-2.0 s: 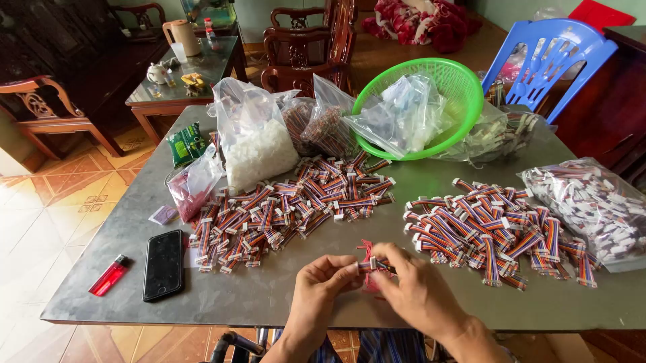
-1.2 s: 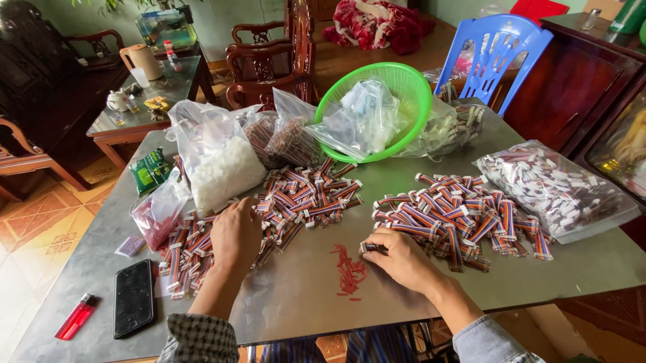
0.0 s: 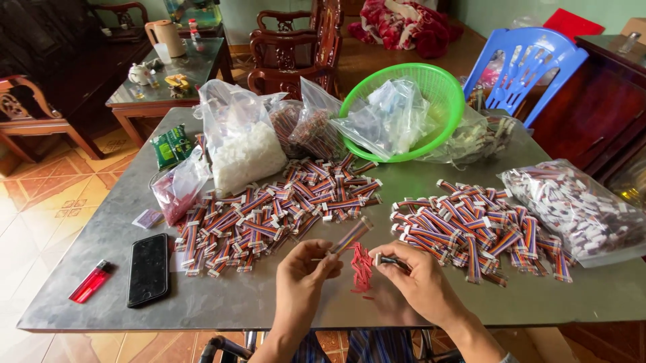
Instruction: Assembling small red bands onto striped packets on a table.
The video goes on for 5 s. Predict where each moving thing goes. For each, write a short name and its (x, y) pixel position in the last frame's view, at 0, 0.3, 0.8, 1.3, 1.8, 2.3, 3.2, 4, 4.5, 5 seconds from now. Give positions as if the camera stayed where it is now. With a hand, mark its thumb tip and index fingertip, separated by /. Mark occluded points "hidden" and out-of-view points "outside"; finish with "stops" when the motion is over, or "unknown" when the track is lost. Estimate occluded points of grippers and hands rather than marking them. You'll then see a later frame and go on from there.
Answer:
small black tool with white tip: (390, 261) (379, 272) (368, 278) (366, 269) (368, 261) (414, 241) (400, 249) (385, 262) (373, 271) (361, 271)
striped ribbon piece with white ends: (349, 238) (359, 251) (355, 263) (368, 263) (359, 261) hidden hidden hidden hidden hidden
striped ribbon piece with white ends: hidden hidden hidden hidden hidden hidden (351, 239) (357, 244) (360, 257) (354, 262)
left hand: (334, 256)/(332, 249) (338, 259)/(340, 250) (348, 266)/(355, 262) (352, 267)/(356, 263) (342, 262)/(346, 258) (243, 227)/(252, 219) (327, 254)/(326, 247) (331, 256)/(331, 249) (341, 261)/(343, 253) (344, 265)/(349, 258)
right hand: (379, 266)/(370, 258) (371, 275)/(361, 248) (354, 278)/(346, 259) (364, 272)/(373, 280) (357, 279)/(363, 253) (406, 245)/(404, 238) (383, 252)/(377, 246) (370, 263)/(363, 260) (363, 273)/(357, 253) (349, 275)/(340, 254)

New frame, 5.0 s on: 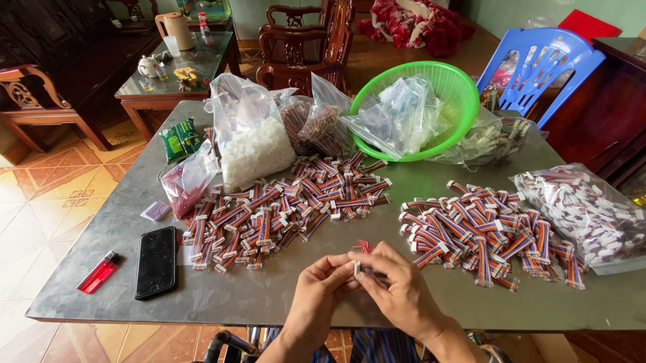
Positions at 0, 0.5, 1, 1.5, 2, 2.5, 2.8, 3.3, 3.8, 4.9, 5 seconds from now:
small black tool with white tip: (370, 272) (368, 269) (380, 266) (387, 260) (392, 255) (418, 259) (417, 259) (410, 266) (383, 276) (373, 271) (373, 271)
striped ribbon piece with white ends: hidden hidden hidden hidden hidden hidden hidden (349, 233) (370, 262) (381, 261) (381, 262)
left hand: (352, 265)/(357, 259) (357, 268)/(359, 264) (353, 267)/(354, 263) (272, 216)/(262, 209) (282, 217)/(267, 203) (281, 214)/(278, 216) (280, 216)/(280, 219) (323, 235)/(326, 224) (359, 263)/(363, 257) (366, 270)/(368, 266) (366, 270)/(368, 267)
right hand: (358, 275)/(349, 254) (366, 272)/(379, 282) (374, 272)/(379, 270) (438, 242)/(446, 228) (394, 262)/(395, 257) (417, 264)/(410, 260) (415, 264)/(407, 259) (393, 264)/(386, 258) (370, 275)/(364, 254) (372, 273)/(380, 281) (374, 272)/(384, 284)

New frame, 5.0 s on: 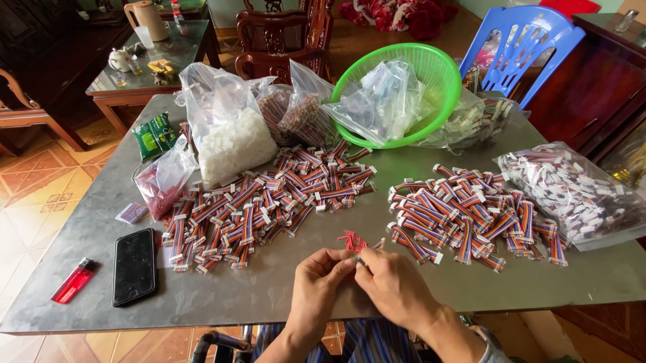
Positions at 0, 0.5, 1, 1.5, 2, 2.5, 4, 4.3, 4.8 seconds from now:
small black tool with white tip: (361, 262) (373, 253) (408, 232) (384, 245) (390, 241) (397, 242) (358, 257) (356, 259) (369, 252)
striped ribbon piece with white ends: hidden hidden hidden hidden (323, 238) (341, 225) (361, 252) (365, 251) (350, 253)
left hand: (353, 261)/(355, 258) (342, 257)/(344, 251) (256, 215)/(248, 208) (268, 202)/(279, 199) (301, 236)/(300, 227) (318, 242)/(316, 236) (347, 257)/(348, 251) (349, 258)/(350, 254) (331, 253)/(333, 249)
right hand: (362, 263)/(373, 274) (355, 272)/(363, 239) (403, 230)/(398, 227) (375, 250)/(377, 249) (382, 246)/(379, 248) (377, 247)/(370, 245) (358, 260)/(373, 272) (357, 261)/(365, 272) (354, 270)/(358, 235)

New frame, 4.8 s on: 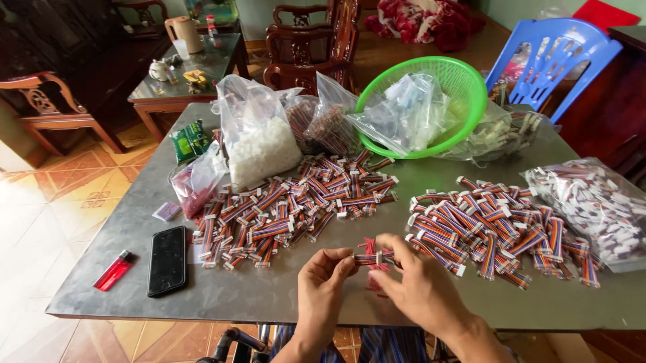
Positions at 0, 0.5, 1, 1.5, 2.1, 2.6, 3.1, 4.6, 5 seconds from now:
small black tool with white tip: (389, 259) (425, 246) (400, 252) (405, 265) (388, 270) (380, 267) (371, 269) (399, 263) (383, 272)
striped ribbon piece with white ends: hidden hidden hidden (362, 241) (373, 262) (376, 262) (380, 261) hidden hidden
striped ribbon piece with white ends: hidden hidden hidden hidden hidden hidden hidden (367, 241) (373, 259)
left hand: (351, 258)/(353, 254) (295, 237)/(291, 222) (268, 213)/(269, 211) (336, 252)/(337, 243) (361, 263)/(366, 256) (361, 263)/(364, 258) (362, 266)/(364, 262) (341, 253)/(342, 244) (359, 260)/(360, 254)
right hand: (373, 277)/(378, 242) (416, 253)/(413, 245) (399, 257)/(400, 254) (396, 271)/(381, 256) (368, 271)/(364, 258) (378, 268)/(391, 280) (369, 272)/(375, 278) (381, 267)/(372, 256) (381, 271)/(369, 251)

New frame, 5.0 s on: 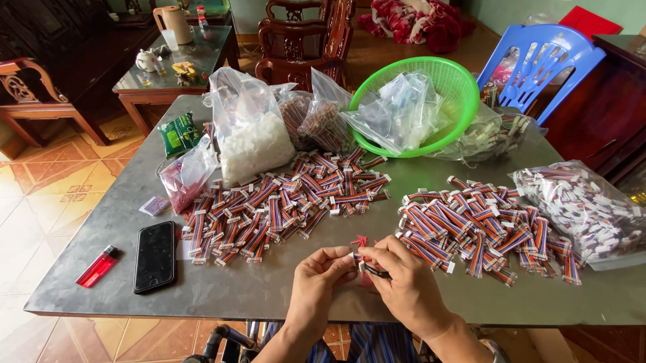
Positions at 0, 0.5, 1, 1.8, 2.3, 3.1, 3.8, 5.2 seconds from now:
small black tool with white tip: (374, 270) (372, 277) (371, 265) (372, 255) (422, 235) (384, 247) (390, 269) (363, 263)
striped ribbon piece with white ends: hidden hidden hidden hidden hidden (336, 227) (368, 247) (371, 253)
left hand: (351, 258)/(352, 252) (354, 264)/(359, 259) (354, 261)/(356, 259) (344, 258)/(344, 255) (284, 203)/(270, 194) (318, 228)/(313, 216) (346, 255)/(348, 247) (358, 263)/(358, 259)
right hand: (372, 269)/(361, 249) (362, 274)/(355, 255) (369, 266)/(381, 278) (356, 276)/(366, 255) (419, 239)/(417, 231) (388, 253)/(386, 247) (376, 267)/(368, 250) (365, 266)/(371, 274)

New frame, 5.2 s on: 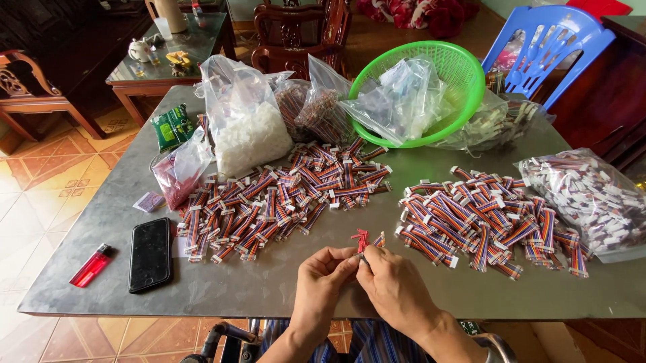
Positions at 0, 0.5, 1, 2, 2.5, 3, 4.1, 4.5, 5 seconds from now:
small black tool with white tip: (363, 259) (378, 251) (421, 234) (403, 240) (404, 247) (380, 270) (371, 249) (362, 259) (361, 263)
striped ribbon piece with white ends: hidden hidden hidden hidden (332, 213) (355, 237) (360, 254) (371, 252) (371, 255)
left hand: (358, 260)/(358, 255) (349, 254)/(350, 251) (282, 194)/(266, 192) (332, 214)/(334, 208) (322, 238)/(321, 226) (332, 248)/(337, 242) (346, 254)/(350, 248) (352, 259)/(356, 256) (354, 262)/(356, 260)
right hand: (365, 262)/(371, 270) (359, 269)/(369, 247) (412, 238)/(410, 238) (397, 243)/(384, 246) (387, 251)/(378, 245) (369, 273)/(357, 256) (357, 265)/(359, 255) (362, 263)/(372, 271) (360, 268)/(365, 272)

